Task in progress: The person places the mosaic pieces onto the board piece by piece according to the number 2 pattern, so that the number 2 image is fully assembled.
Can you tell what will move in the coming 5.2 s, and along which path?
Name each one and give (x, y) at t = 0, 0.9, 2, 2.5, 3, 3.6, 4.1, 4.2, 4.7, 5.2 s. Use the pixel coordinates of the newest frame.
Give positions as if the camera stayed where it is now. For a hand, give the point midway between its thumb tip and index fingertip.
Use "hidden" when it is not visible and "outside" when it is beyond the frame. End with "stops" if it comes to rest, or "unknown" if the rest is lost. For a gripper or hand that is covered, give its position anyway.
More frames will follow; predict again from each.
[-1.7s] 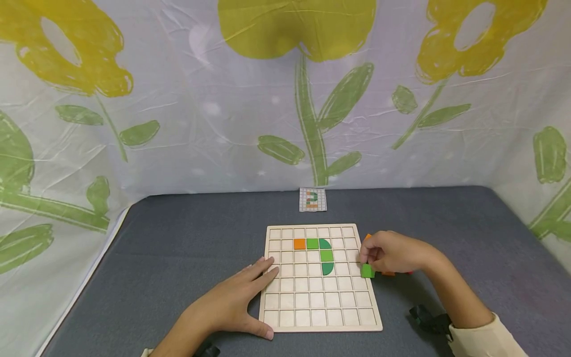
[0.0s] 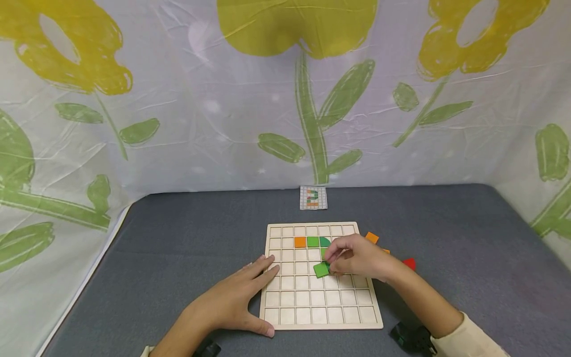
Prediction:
red quarter-circle tile: (410, 264) (410, 264) hidden (412, 264) (399, 253) (396, 252) (380, 255) (372, 255) (340, 258) (311, 260)
right hand: (323, 267) (323, 276) (398, 260) (399, 261) (389, 252) (388, 250) (373, 251) (366, 251) (337, 252) (309, 255)

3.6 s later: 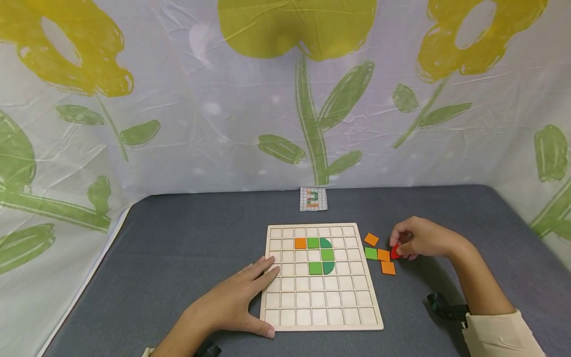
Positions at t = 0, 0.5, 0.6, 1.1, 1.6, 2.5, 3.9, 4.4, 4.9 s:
red quarter-circle tile: (396, 253) (380, 256) (372, 256) (340, 258) (311, 260) (301, 270) stops
green square tile: (371, 254) (371, 254) (371, 254) (371, 254) (371, 254) (371, 254) (371, 254) (369, 253) (356, 259)
right hand: (388, 251) (373, 252) (366, 252) (337, 253) (310, 256) (302, 268) (366, 252) (364, 250) (352, 255)

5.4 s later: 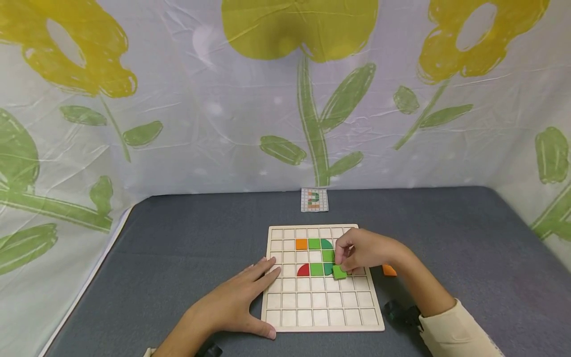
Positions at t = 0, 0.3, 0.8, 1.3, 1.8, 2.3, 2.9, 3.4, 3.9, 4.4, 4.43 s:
green square tile: (339, 272) (331, 279) (314, 283) (305, 288) stops
orange square tile: (373, 239) (373, 239) (373, 239) (373, 239) (373, 239) (373, 240) (373, 240) (373, 243) (359, 256) (342, 277) (340, 279)
right hand: (337, 267) (329, 273) (313, 278) (303, 282) (300, 280) (335, 248) (365, 240) (365, 241) (354, 252) (338, 272) (337, 274)

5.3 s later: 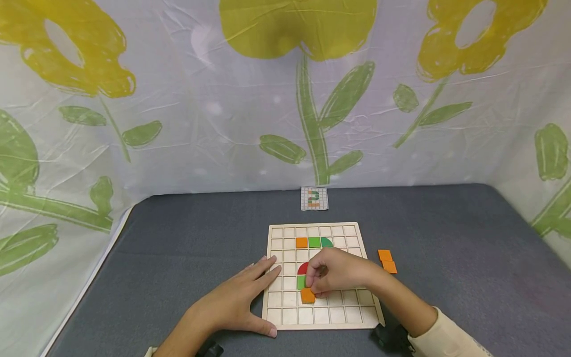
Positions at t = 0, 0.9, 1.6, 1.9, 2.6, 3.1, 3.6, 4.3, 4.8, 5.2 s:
orange square tile: (385, 255) (385, 255) (385, 255) (382, 254) (381, 248) (369, 253) (350, 268) (331, 283) (321, 291) (320, 297)
right hand: (308, 289) (311, 306) (378, 260) (377, 254) (374, 245) (363, 249) (345, 263) (328, 278) (320, 285) (315, 290)

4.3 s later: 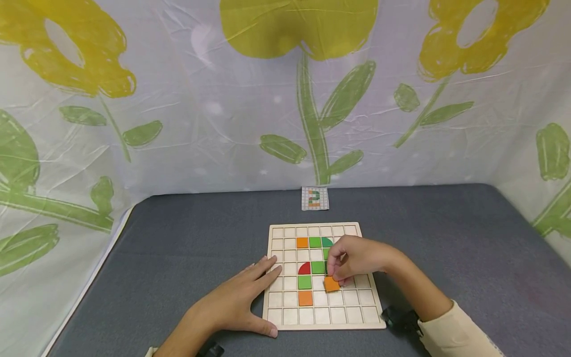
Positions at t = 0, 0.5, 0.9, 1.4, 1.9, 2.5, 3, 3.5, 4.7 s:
orange square tile: (332, 284) (321, 292) (320, 297) stops
orange square tile: (390, 266) (390, 266) (390, 266) (390, 266) (390, 266) (380, 259) (372, 254) (367, 261) (335, 293)
right hand: (328, 278) (321, 286) (316, 291) (324, 308) (386, 262) (377, 255) (369, 251) (362, 257) (333, 286)

